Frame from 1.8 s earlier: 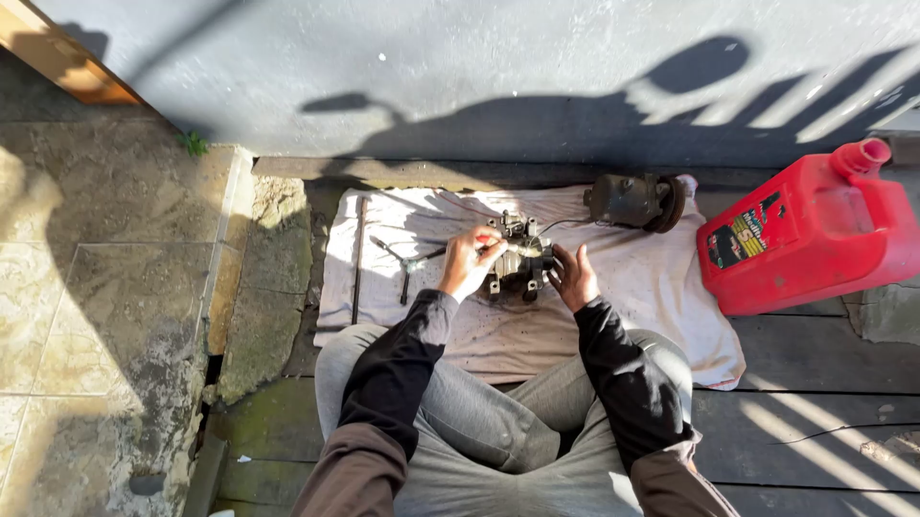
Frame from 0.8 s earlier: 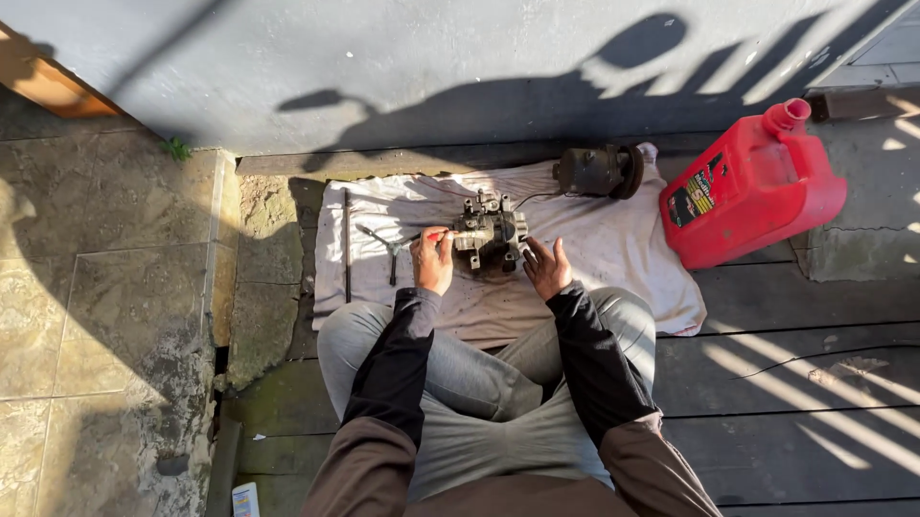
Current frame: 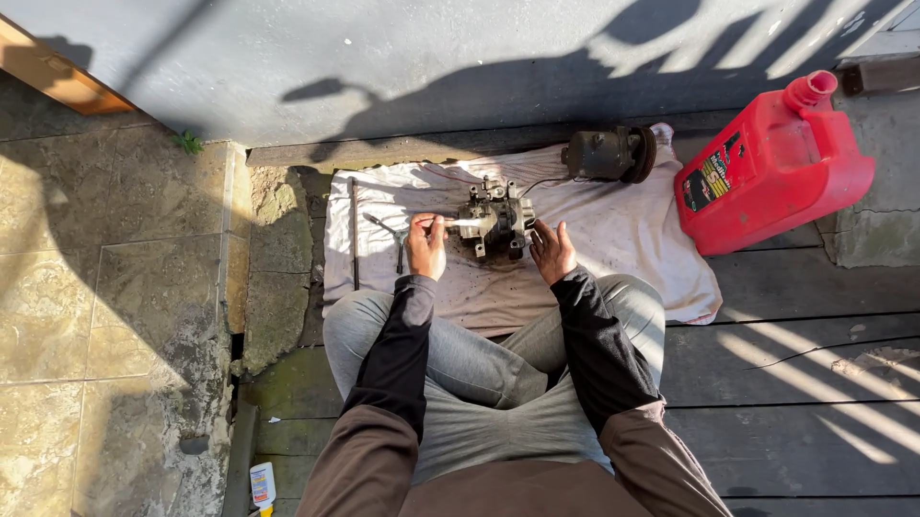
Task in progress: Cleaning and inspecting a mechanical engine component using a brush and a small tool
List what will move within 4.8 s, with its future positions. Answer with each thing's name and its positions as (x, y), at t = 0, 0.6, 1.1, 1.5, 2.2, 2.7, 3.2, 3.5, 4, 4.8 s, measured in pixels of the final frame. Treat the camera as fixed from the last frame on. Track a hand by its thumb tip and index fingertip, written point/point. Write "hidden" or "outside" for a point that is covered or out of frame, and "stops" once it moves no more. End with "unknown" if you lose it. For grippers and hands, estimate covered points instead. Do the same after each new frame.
small paintbrush with red-tipped handle: (454, 223) (465, 239) (450, 227) (468, 234) (490, 240) (466, 224) (479, 224) (486, 221) (477, 212) (470, 213)
left hand: (441, 219)/(437, 218) (452, 235)/(447, 235) (437, 227)/(435, 227) (457, 234)/(455, 231) (484, 246)/(484, 237) (466, 234)/(463, 225) (477, 233)/(477, 223) (483, 231)/(485, 217) (478, 220)/(479, 207) (475, 215)/(474, 207)

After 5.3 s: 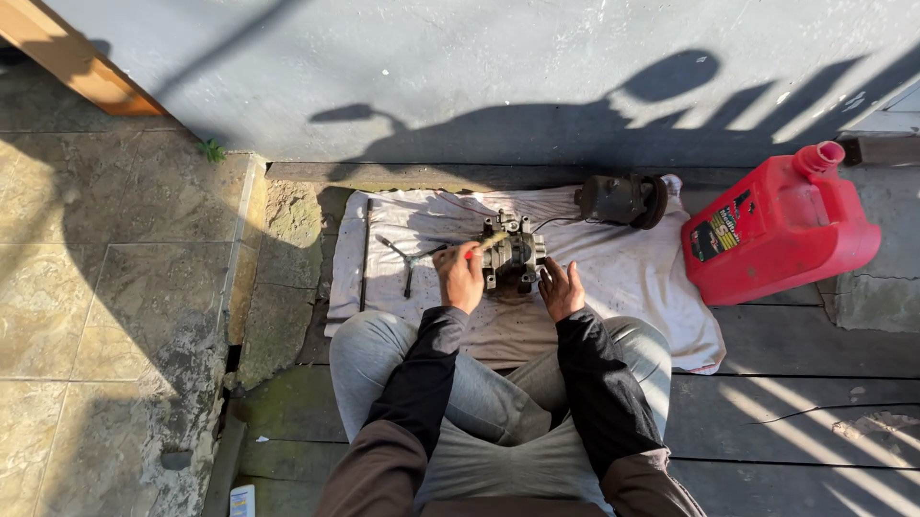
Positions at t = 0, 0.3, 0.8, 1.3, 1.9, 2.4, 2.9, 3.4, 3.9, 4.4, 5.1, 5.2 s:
small paintbrush with red-tipped handle: (486, 244) (469, 245) (481, 243) (470, 246) (451, 237) (449, 251) (470, 248) (497, 251) (499, 239) (480, 233) (487, 227) (497, 234)
left hand: (482, 250)/(479, 245) (461, 248)/(460, 246) (480, 239)/(479, 236) (457, 239)/(458, 240) (434, 230)/(436, 231) (449, 239)/(445, 242) (462, 244)/(465, 244) (483, 248)/(490, 242) (484, 240)/(491, 235) (477, 236)/(482, 229) (476, 234)/(479, 226) (484, 239)/(488, 231)

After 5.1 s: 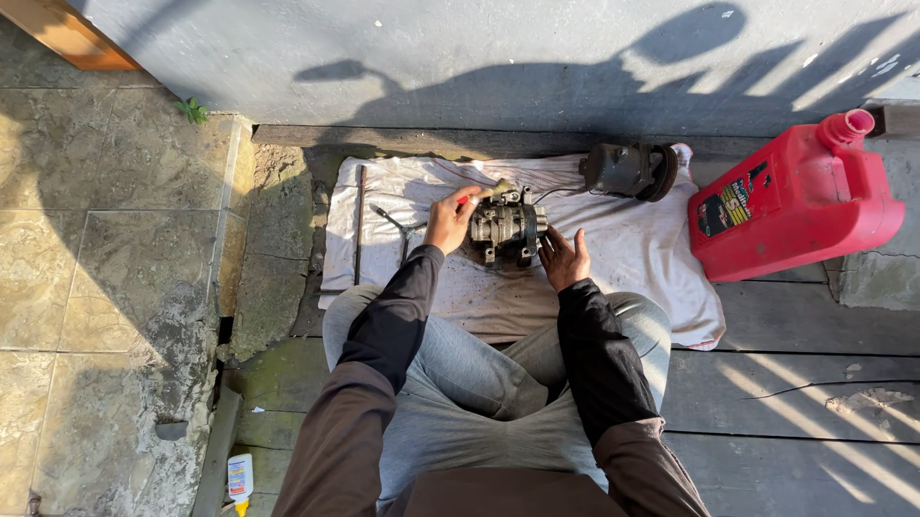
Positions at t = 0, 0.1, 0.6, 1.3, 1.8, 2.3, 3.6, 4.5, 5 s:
small paintbrush with red-tipped handle: (486, 192) (496, 201) (473, 187) (498, 209) (488, 205) (482, 224) (460, 219) (487, 222) (467, 207)
left hand: (474, 200)/(478, 191) (482, 205)/(487, 197) (467, 197)/(472, 185) (481, 209)/(489, 204) (472, 202)/(476, 200) (470, 209)/(463, 214) (444, 214)/(439, 214) (489, 223)/(481, 219) (465, 212)/(461, 209)

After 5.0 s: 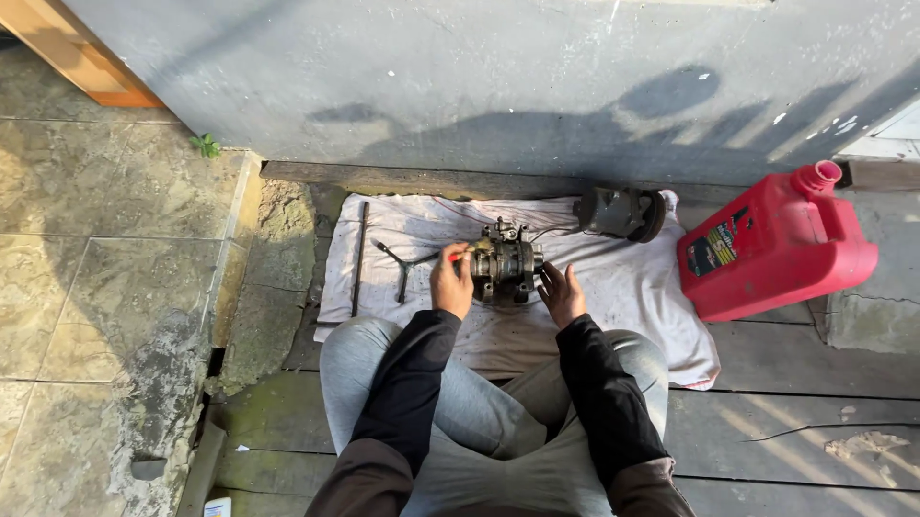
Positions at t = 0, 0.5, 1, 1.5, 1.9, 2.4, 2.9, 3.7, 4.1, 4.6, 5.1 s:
small paintbrush with red-tipped handle: (470, 250) (491, 264) (487, 246) (492, 251) (495, 236) (472, 232) (481, 226) (458, 282) stops
Y-shaped socket wrench: (404, 264) (404, 264) (404, 264) (404, 264) (404, 264) (404, 264) (404, 264) (404, 264) (402, 267) (434, 225) (452, 244)
left hand: (468, 255)/(464, 252) (494, 266)/(489, 261) (482, 256)/(484, 251) (489, 249)/(490, 249) (480, 235)/(479, 234) (453, 233)/(452, 236) (462, 228)/(465, 224) (418, 269)/(408, 266) (396, 272)/(380, 270) (410, 235)/(419, 249) (441, 249)/(438, 256)

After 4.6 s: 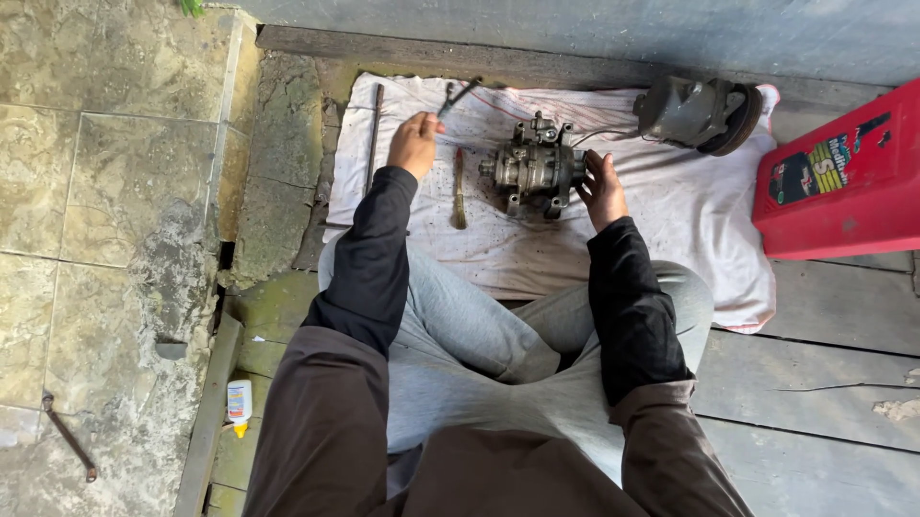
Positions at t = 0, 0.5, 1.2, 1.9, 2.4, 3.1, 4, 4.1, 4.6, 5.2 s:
Y-shaped socket wrench: (447, 106) (474, 134) (446, 131) (445, 133) (446, 129) (414, 144) (417, 160) stops
left hand: (430, 119)/(442, 138) (468, 139)/(464, 147) (437, 140)/(442, 143) (436, 141)/(442, 147) (440, 138)/(444, 140) (410, 151)/(408, 154) (481, 165)/(477, 180) (480, 162)/(479, 181) (501, 143)/(480, 156) (515, 154)/(499, 153)
right hand: (613, 153)/(591, 148) (614, 151)/(589, 147) (618, 150)/(591, 146) (620, 150)/(592, 146) (619, 150)/(592, 146) (585, 162)/(589, 148) (565, 177)/(588, 164) (566, 177)/(586, 163) (570, 173)/(571, 160) (580, 176)/(581, 159)

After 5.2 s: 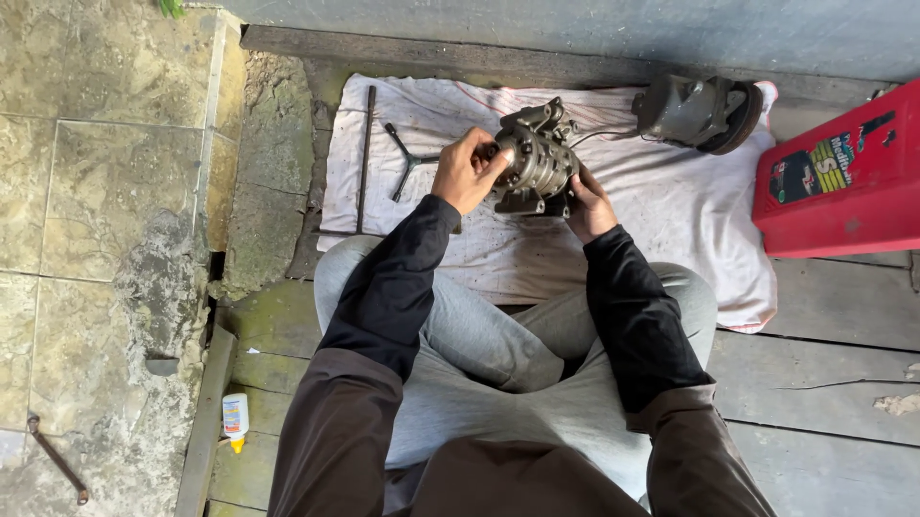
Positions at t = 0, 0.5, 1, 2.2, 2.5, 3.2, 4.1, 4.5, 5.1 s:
Y-shaped socket wrench: (411, 161) (411, 161) (411, 161) (411, 161) (427, 157) (558, 156) (567, 140) (581, 148) (564, 127)
metal compressor with mounting lugs: (536, 162) (521, 178) (555, 192) (551, 186) (553, 181) (550, 179) (546, 180) (547, 179) (540, 175)
left hand: (510, 153)/(494, 152) (529, 164)/(512, 151) (576, 196)/(568, 172) (416, 188)/(399, 182) (419, 170)/(407, 165) (477, 149)/(483, 128) (523, 133)/(537, 113) (532, 136)/(531, 126) (529, 112)/(525, 132)
right hand: (574, 174)/(574, 157) (544, 189)/(550, 180) (567, 223)/(577, 165) (538, 212)/(574, 149) (538, 208)/(575, 146) (536, 211)/(572, 150) (532, 213)/(570, 150) (534, 209)/(572, 150) (529, 200)/(567, 150)

